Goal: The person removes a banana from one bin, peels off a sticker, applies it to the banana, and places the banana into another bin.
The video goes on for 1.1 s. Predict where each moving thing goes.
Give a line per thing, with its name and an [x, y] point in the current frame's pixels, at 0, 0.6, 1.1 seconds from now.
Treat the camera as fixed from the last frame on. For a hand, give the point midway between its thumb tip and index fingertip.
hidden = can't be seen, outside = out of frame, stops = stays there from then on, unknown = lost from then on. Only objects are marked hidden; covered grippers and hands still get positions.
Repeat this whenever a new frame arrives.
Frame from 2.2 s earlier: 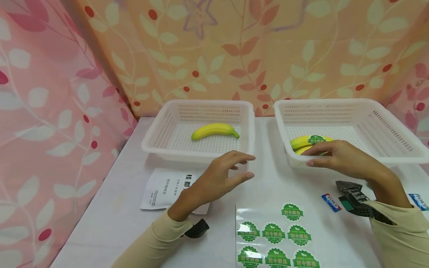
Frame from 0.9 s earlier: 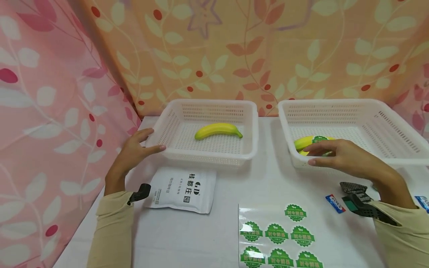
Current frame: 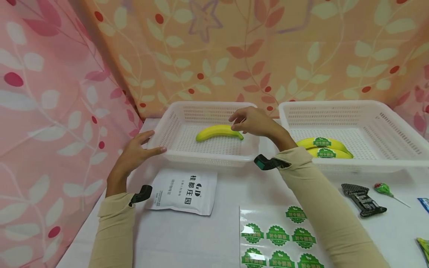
right hand: [230, 126] [222, 128] [223, 134]

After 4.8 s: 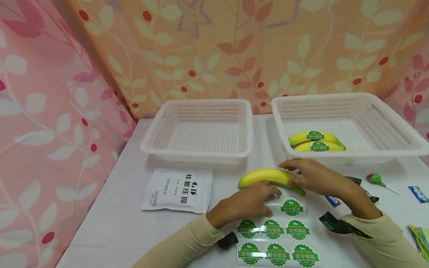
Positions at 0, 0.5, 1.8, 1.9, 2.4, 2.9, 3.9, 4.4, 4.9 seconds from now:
round green sticker: [292, 208] [287, 198] [287, 184] [283, 184] [272, 177] [269, 180] [267, 180] stops
left hand: [277, 208] [276, 201] [281, 179] [280, 174] [273, 168] [270, 177] [268, 179] [265, 182] [265, 185]
right hand: [281, 178] [289, 199] [291, 184] [287, 185] [277, 177] [276, 182] [273, 179] [267, 183] [266, 184]

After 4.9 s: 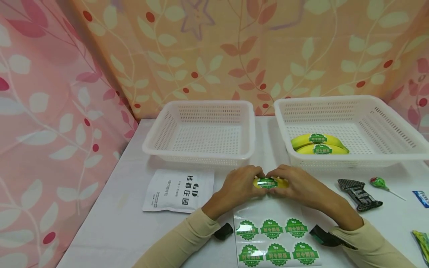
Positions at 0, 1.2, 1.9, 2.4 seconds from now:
yellow banana: [269, 182] [348, 166] [348, 126] [324, 117]
round green sticker: [267, 182] [347, 163] [347, 123] [322, 114]
left hand: [266, 187] [297, 154] [296, 145] [295, 146]
right hand: [268, 186] [348, 165] [355, 129] [332, 116]

